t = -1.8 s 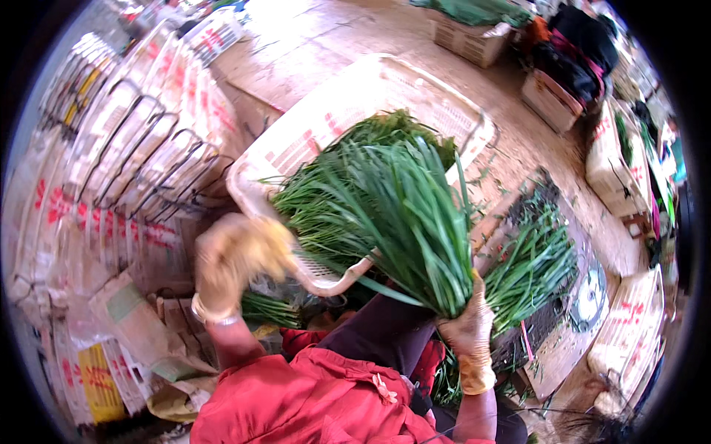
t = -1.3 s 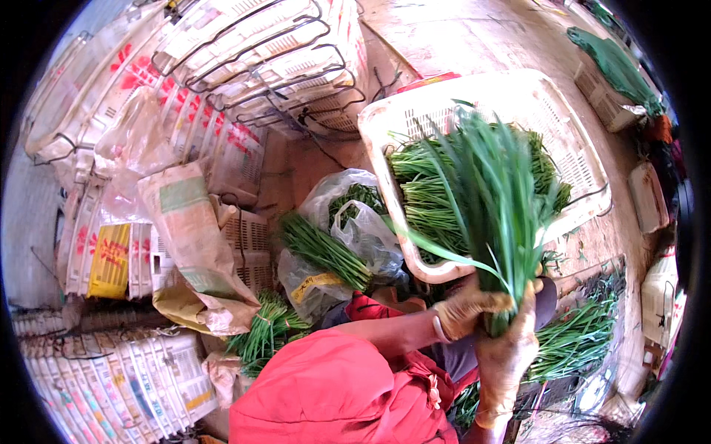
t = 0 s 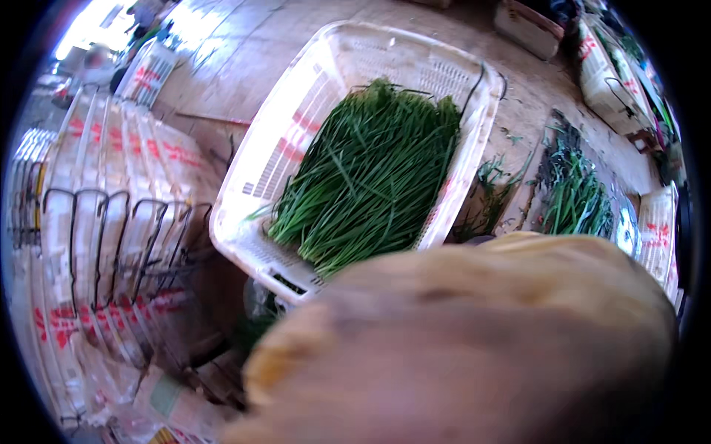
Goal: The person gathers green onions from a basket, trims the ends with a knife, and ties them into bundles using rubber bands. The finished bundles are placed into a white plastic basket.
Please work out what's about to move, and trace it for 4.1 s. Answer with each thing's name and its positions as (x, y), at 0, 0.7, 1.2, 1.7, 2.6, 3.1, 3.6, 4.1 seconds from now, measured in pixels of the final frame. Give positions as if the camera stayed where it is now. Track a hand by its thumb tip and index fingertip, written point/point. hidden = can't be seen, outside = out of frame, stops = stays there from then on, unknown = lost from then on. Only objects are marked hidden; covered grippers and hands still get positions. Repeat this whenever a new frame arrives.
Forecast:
white plastic basket of green onions: (358, 166) (373, 178) (370, 186) (363, 196) (366, 192) (367, 194) (363, 196) (360, 197)
bunch of green onions: hidden hidden hidden hidden (371, 202) (385, 209) (376, 208) (375, 204)
left hand: (302, 342)/(307, 349) (317, 254)/(297, 231) (282, 231)/(268, 211) (270, 226)/(258, 215) stops
right hand: outside (456, 181)/(462, 168) (443, 196)/(441, 165) (346, 248)/(333, 243) (360, 246)/(346, 239) (371, 254)/(358, 247) (363, 251)/(351, 242) (362, 274)/(351, 267)

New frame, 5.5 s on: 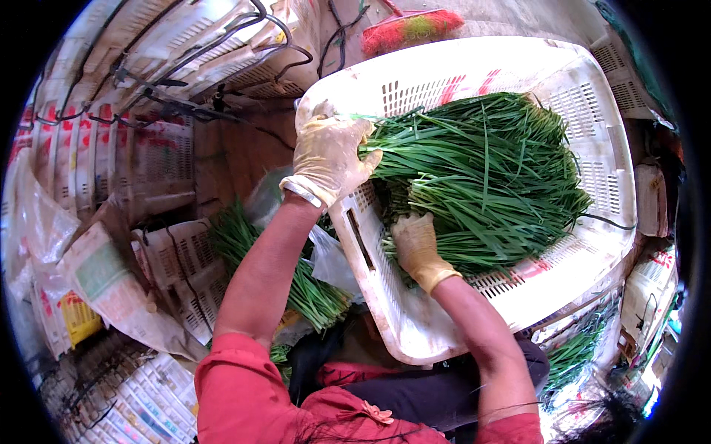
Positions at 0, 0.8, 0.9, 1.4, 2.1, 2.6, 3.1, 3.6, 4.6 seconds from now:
white plastic basket of green onions: (469, 194) (497, 192) (512, 188) stops
bunch of green onions: (483, 220) (543, 212) (544, 212) (548, 220) (592, 332) (547, 434) (565, 424) outside (584, 429)
left hand: (377, 152)/(367, 136) (411, 186)/(371, 163) (367, 181)/(383, 181) (468, 163)/(521, 169) (514, 171)/(513, 164) (525, 421)/(527, 413) outside/(521, 430) (520, 442)/(560, 423) outside/(576, 441)
right hand: (404, 238)/(401, 233) (500, 226)/(510, 203) (503, 228)/(511, 206) (492, 249)/(510, 216) (617, 371)/(624, 366) outside outside/(530, 438) (529, 438)/(541, 434) (510, 433)/(552, 429)

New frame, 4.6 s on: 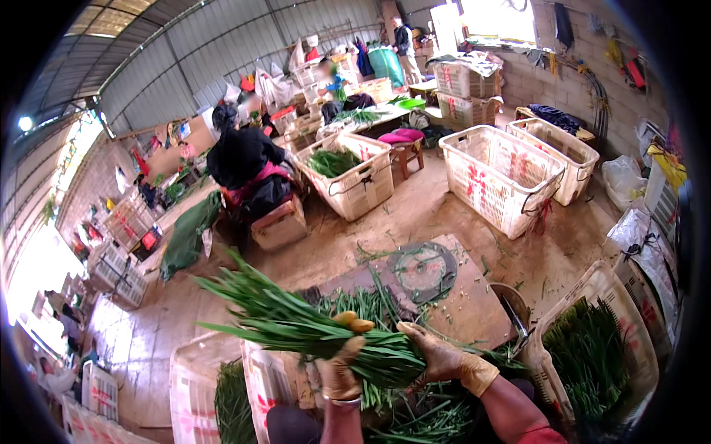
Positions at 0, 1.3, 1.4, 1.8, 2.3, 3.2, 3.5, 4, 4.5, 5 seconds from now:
bunch of green onions: (317, 331) (242, 415) (242, 415) (239, 415) (250, 423) (260, 408) (256, 404) (272, 408) (264, 401) (270, 402)
left hand: (364, 340)/(346, 316) (218, 421)/(219, 409) (223, 421)/(223, 409) (228, 426)/(229, 416) (219, 422)/(221, 420) (233, 396)/(236, 382) (240, 394)/(244, 378) (258, 385)/(261, 379) (254, 382)/(246, 383) (257, 381)/(252, 381)
right hand: (411, 390)/(401, 323) (444, 437)/(453, 424) (384, 436)/(389, 418) (356, 438)/(356, 434) (342, 440)/(338, 384) outside/(411, 441) (321, 429)/(315, 412) outside/(351, 440) outside/(333, 419) outside

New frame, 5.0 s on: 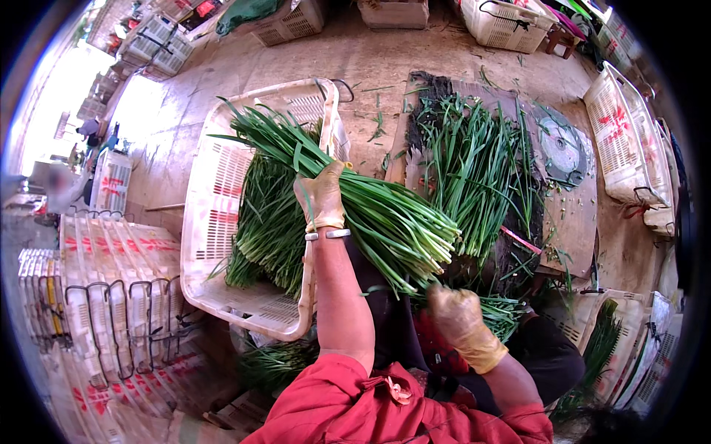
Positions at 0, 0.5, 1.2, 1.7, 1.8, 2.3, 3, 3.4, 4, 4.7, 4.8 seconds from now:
bunch of green onions: (344, 198) (351, 205) (342, 209) (331, 216) (330, 216) (326, 227) (314, 233) (307, 241) (312, 272) (304, 263) (305, 258)
left hand: (339, 162)/(330, 159) (333, 162)/(333, 164) (311, 171)/(315, 161) (280, 203)/(277, 182) (280, 205)/(276, 183) (267, 218)/(266, 201) (261, 236)/(263, 224) (255, 233)/(255, 233) (245, 288)/(258, 298) (233, 260)/(241, 267) (237, 250)/(244, 261)
right hand: (435, 300)/(437, 301) (433, 292)/(434, 276) (414, 290)/(412, 290) (434, 273)/(432, 260) (439, 286)/(448, 270) (413, 299)/(417, 293) (425, 283)/(428, 267) (463, 299)/(463, 292) (408, 300)/(420, 300) (524, 222)/(534, 218) (530, 219)/(537, 220)

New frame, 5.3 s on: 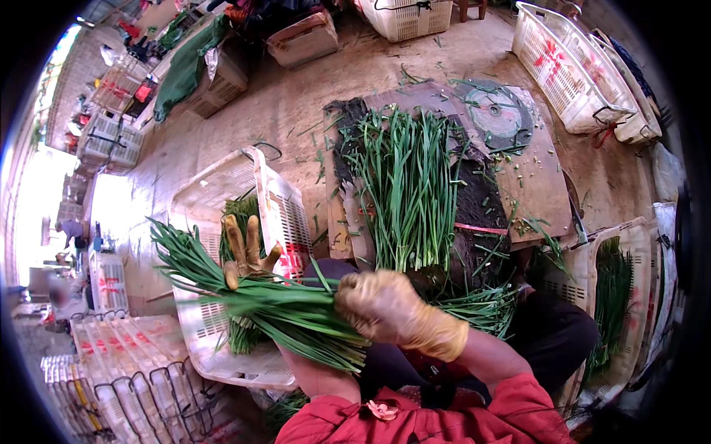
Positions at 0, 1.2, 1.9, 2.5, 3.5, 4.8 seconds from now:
bunch of green onions: (264, 302) (258, 323) (257, 319) (271, 303) (408, 176) (404, 181)
left hand: (217, 292)/(225, 300) (221, 327)/(222, 333) (219, 325)/(220, 330) (233, 307)/(237, 307) (435, 226)/(374, 178) (427, 222)/(375, 177)
right hand: (349, 308)/(351, 301) (438, 313)/(438, 311) (427, 332)/(437, 327) (382, 346)/(385, 259) (390, 273)/(421, 244) (423, 274)/(422, 274)

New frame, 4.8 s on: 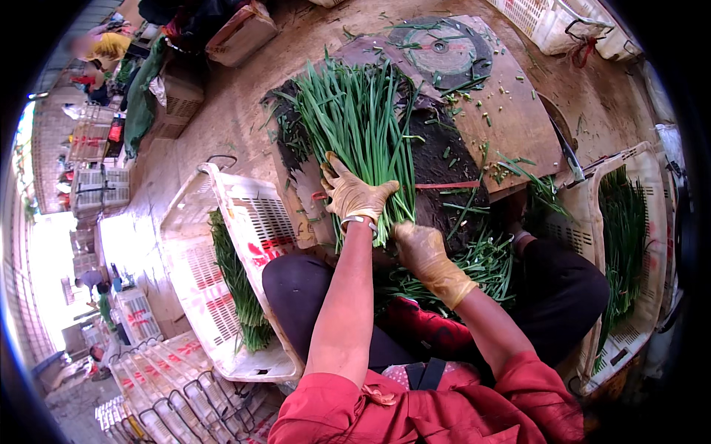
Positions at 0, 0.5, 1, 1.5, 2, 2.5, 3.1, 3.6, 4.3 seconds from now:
bunch of green onions: (355, 150) (364, 147) (357, 149) (355, 154) (356, 146) (351, 153) (369, 150) (368, 145) (369, 141)
left hand: (393, 187)/(324, 155) (395, 185)/(327, 156) (392, 178)/(313, 156) (332, 198)/(332, 210) (401, 233)/(338, 196) (344, 177)/(342, 204) (375, 178)/(353, 191) (374, 179)/(356, 194) (377, 181)/(358, 188)
right hand: (400, 243)/(399, 243) (378, 246)/(375, 255) (422, 267)/(426, 241) (390, 205)/(424, 184) (386, 209)/(414, 203) (356, 237)/(359, 199) (384, 330)/(385, 321) (363, 247)/(361, 214) (383, 237)/(385, 237)

